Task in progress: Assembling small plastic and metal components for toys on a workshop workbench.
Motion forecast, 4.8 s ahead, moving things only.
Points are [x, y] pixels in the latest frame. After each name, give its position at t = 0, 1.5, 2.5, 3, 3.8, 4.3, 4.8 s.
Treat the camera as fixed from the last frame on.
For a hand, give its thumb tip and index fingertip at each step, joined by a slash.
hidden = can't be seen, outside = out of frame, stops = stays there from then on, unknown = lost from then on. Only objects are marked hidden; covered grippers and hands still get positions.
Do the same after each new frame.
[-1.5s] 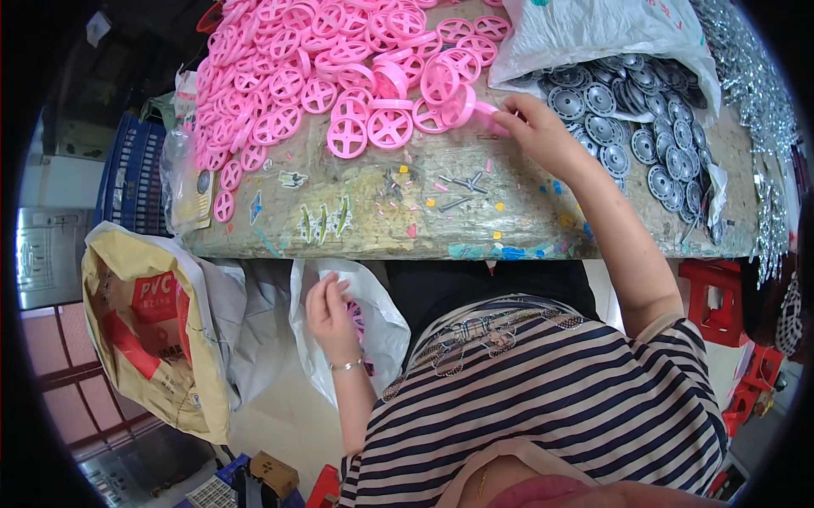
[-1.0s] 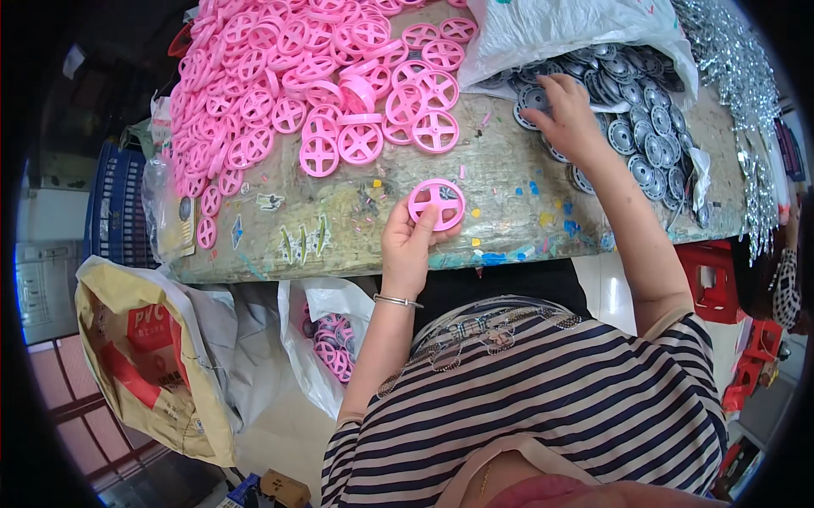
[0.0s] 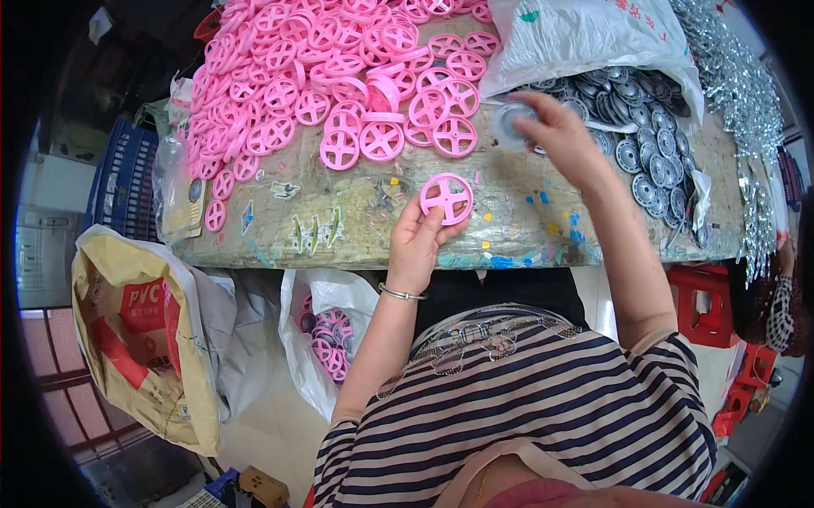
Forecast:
pink plastic wheel: [454, 136] [447, 185] [445, 201] [411, 234] hidden hidden hidden
gray hubcap disc: hidden hidden [446, 201] [411, 236] hidden hidden hidden
pink plastic wheel: hidden [476, 129] [476, 129] [476, 129] [464, 206] [446, 197] [443, 197]
gray hubcap disc: hidden hidden hidden hidden hidden [551, 97] [446, 198]
left hand: [437, 206]/[442, 186] [383, 258]/[365, 229] [442, 213]/[441, 186] [388, 235]/[393, 219] [450, 221]/[438, 197] [432, 199]/[435, 187] [437, 209]/[434, 183]
right hand: [520, 124]/[516, 101] [468, 170]/[461, 176] [455, 188]/[457, 175] [460, 176]/[467, 157] [487, 190]/[486, 186] [564, 101]/[570, 99] [452, 192]/[452, 168]

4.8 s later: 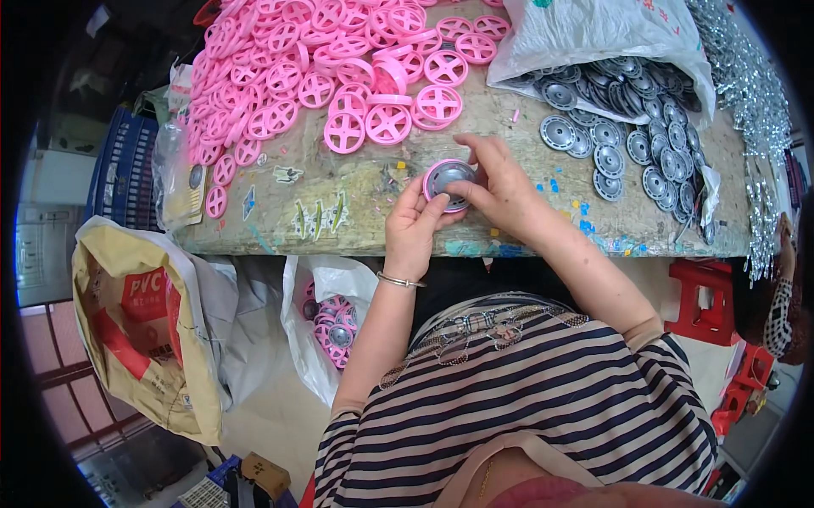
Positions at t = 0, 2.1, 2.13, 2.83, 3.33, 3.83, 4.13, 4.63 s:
pink plastic wheel: [439, 104] [456, 189] [456, 187] [397, 230] hidden hidden hidden hidden
gray hubcap disc: hidden [460, 189] [459, 187] [397, 230] hidden hidden hidden hidden
pink plastic wheel: hidden [433, 121] [433, 121] [433, 121] [426, 175] [449, 186] [439, 186] [447, 191]
gray hubcap disc: hidden hidden hidden hidden hidden [557, 89] [458, 171] [449, 192]
left hand: [442, 197]/[439, 170] [447, 195]/[448, 170] [447, 196]/[447, 170] [367, 228]/[373, 213] [364, 258]/[334, 233] [435, 188]/[443, 177] [431, 193]/[433, 172] [437, 198]/[438, 174]
right hand: [457, 180]/[457, 155] [475, 182]/[466, 157] [474, 184]/[464, 157] [450, 173]/[448, 165] [442, 173]/[445, 175] [561, 101]/[560, 83] [476, 163]/[465, 141] [455, 192]/[453, 178]

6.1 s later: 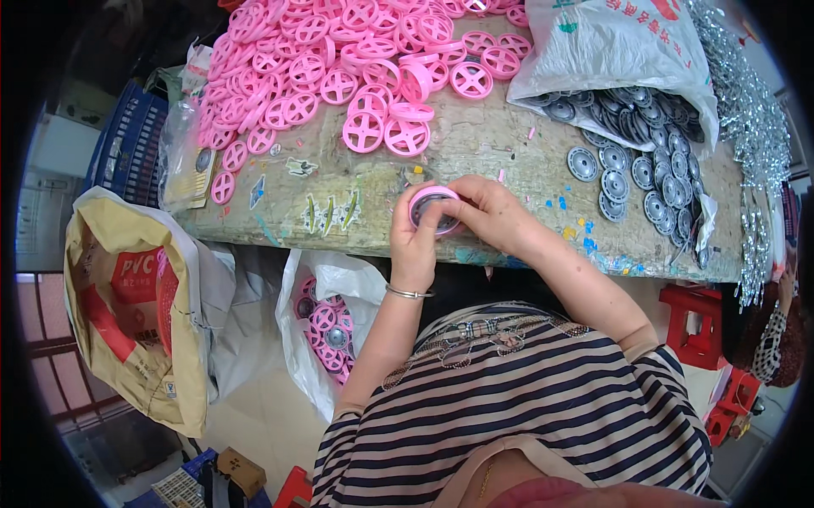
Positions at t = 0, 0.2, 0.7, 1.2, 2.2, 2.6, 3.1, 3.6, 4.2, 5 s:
pink plastic wheel: [435, 210] [371, 242] hidden hidden hidden hidden hidden hidden hidden hidden
gray hubcap disc: [435, 212] [373, 243] hidden hidden hidden hidden hidden hidden hidden hidden
pink plastic wheel: [411, 112] [411, 112] [433, 99] [465, 187] [475, 189] [474, 194] [333, 314] hidden hidden hidden
gray hubcap disc: hidden hidden hidden hidden [476, 188] [472, 196] [332, 315] hidden hidden hidden
pink plastic wheel: [471, 80] [471, 80] [471, 80] [471, 80] [471, 80] [471, 80] [467, 77] [464, 199] [453, 191] [454, 180]
gray hubcap disc: hidden hidden hidden hidden hidden hidden hidden [478, 62] [469, 60] [465, 170]
left hand: [439, 202]/[428, 178] [357, 238]/[358, 220] [326, 284]/[318, 273] [440, 186]/[450, 173] [466, 196]/[467, 174] [460, 198]/[463, 178] [310, 302]/[315, 298] [449, 201]/[447, 177] [437, 187]/[445, 174] [446, 189]/[442, 163]
right hand: [447, 202]/[443, 196] [427, 175]/[422, 150] [454, 115]/[467, 116] [535, 141]/[537, 132] [486, 186]/[481, 157] [476, 195]/[475, 181] [461, 95]/[467, 62] [467, 219]/[458, 164] [464, 79]/[481, 55] [468, 174]/[463, 148]

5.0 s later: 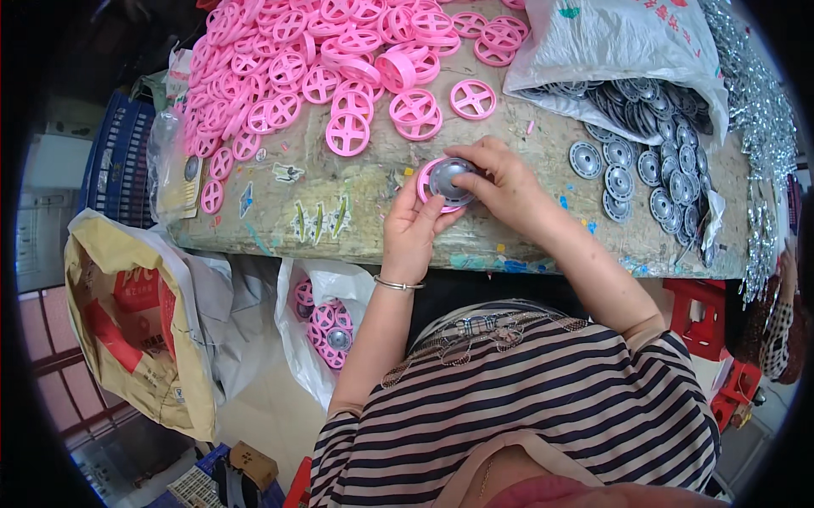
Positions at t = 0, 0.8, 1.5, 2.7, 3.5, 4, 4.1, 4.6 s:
pink plastic wheel: [444, 185] [445, 205] [321, 304] hidden hidden hidden hidden hidden
gray hubcap disc: [453, 182] [445, 211] [318, 311] hidden hidden hidden hidden hidden
white woven sack: [322, 326] [322, 326] [322, 326] [344, 327] [345, 333] [343, 340] [343, 335] [361, 318]
left hand: [436, 195]/[431, 167] [442, 210]/[436, 177] [345, 301]/[313, 284] [325, 380]/[315, 379] [253, 394]/[256, 385] [406, 308]/[394, 288] [418, 303]/[405, 281] [344, 262]/[340, 252]
right hand: [459, 179]/[453, 151] [453, 201]/[452, 184] [421, 269]/[413, 253] [412, 310]/[406, 289] [482, 281]/[471, 263] [479, 269]/[481, 248] [480, 256]/[483, 231] [479, 259]/[475, 239]

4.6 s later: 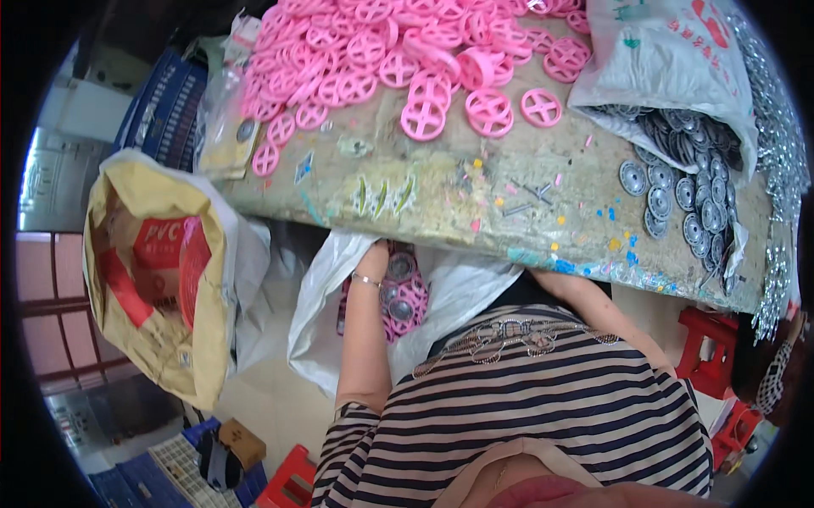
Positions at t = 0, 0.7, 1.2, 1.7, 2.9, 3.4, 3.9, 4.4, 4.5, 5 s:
white woven sack: [397, 302] [472, 319] stops
heap of pink plastic wheels: [401, 53] [401, 53] [409, 17] [428, 21] [491, 40] stops
pink plastic wheel: hidden hidden hidden hidden [579, 40] [589, 201] [556, 203] [555, 194] [558, 196] [559, 200]
gray hubcap disc: hidden hidden hidden hidden hidden hidden [661, 120] [648, 150] [596, 189] [558, 203]
left hand: [385, 246]/[382, 237] [363, 144]/[348, 128] [364, 38]/[326, 40] [394, 14]/[374, 13] [445, 58]/[417, 36] [581, 202]/[583, 187] [551, 204]/[551, 189] [546, 200]/[550, 181] stops
right hand: [524, 258]/[521, 239] [562, 132]/[554, 125] outside outside [589, 22]/[582, 19] [599, 185]/[590, 179] [663, 125]/[669, 106] [658, 155]/[648, 142] [606, 188]/[597, 172] [564, 204]/[562, 191]

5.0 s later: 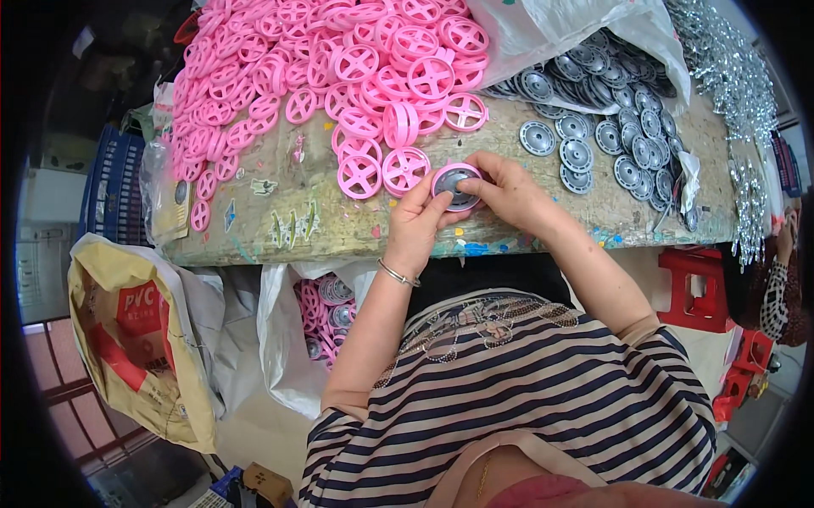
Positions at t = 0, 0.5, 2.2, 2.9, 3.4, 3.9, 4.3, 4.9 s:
pink plastic wheel: [457, 187] [328, 276] hidden hidden hidden hidden hidden hidden
gray hubcap disc: [457, 189] [329, 277] hidden hidden hidden hidden hidden hidden
pink plastic wheel: hidden hidden [445, 169] [453, 175] [455, 183] [362, 253] hidden hidden
gray hubcap disc: [537, 138] [537, 138] [524, 136] [457, 173] [455, 186] [364, 255] hidden hidden
pink plastic wheel: hidden hidden [431, 135] [431, 135] [431, 135] [431, 135] [453, 120] [451, 197]
left hand: [446, 194]/[446, 167] [309, 272]/[312, 258] [417, 172]/[429, 162] [438, 183]/[440, 169] [444, 189]/[445, 173] [342, 248]/[345, 235] [310, 283]/[303, 271] [443, 195]/[440, 187]
right hand: [462, 189]/[460, 177] [396, 136]/[412, 98] [528, 148]/[533, 121] [470, 174]/[457, 141] [458, 187]/[457, 173] [447, 170]/[444, 123] [448, 139]/[459, 95] [528, 107]/[533, 85]

